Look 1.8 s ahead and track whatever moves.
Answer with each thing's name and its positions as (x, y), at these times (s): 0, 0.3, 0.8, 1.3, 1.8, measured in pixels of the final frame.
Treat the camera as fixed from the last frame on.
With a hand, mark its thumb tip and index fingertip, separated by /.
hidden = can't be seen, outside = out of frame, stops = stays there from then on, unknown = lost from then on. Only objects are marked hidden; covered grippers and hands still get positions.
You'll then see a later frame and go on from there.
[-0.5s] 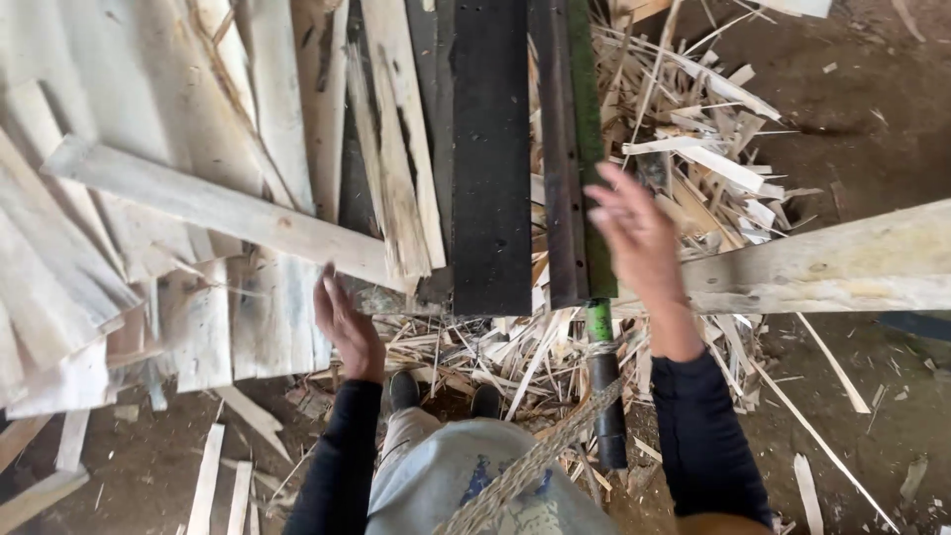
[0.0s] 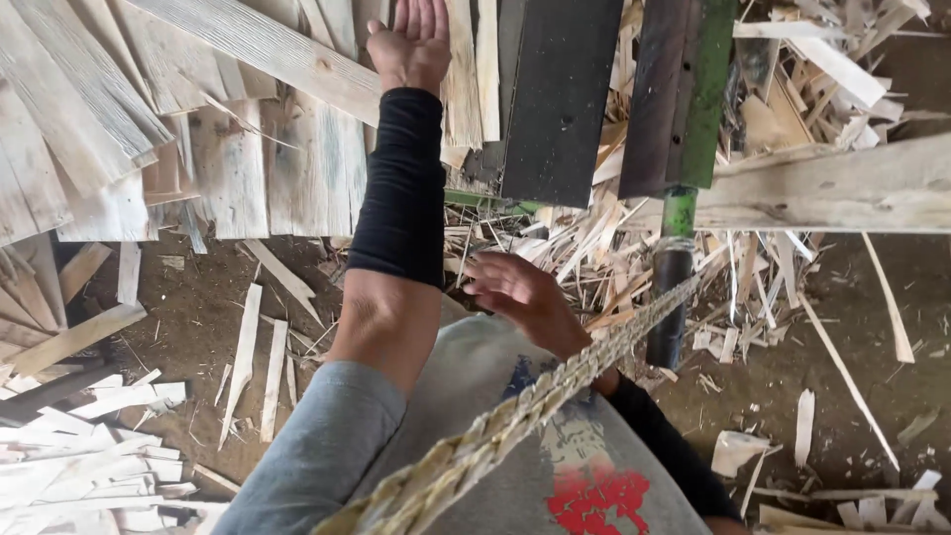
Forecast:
bunch of narrow wood veneer strips: (467, 37) (467, 37) (469, 41) outside outside
left hand: (373, 20)/outside (388, 56)/(418, 34) (402, 71)/(425, 59) (512, 101)/(468, 66) (484, 96)/(472, 104)
right hand: (486, 293)/(480, 258) (443, 282)/(447, 268) (456, 252)/(459, 245) (477, 269)/(475, 271) (505, 277)/(505, 275)

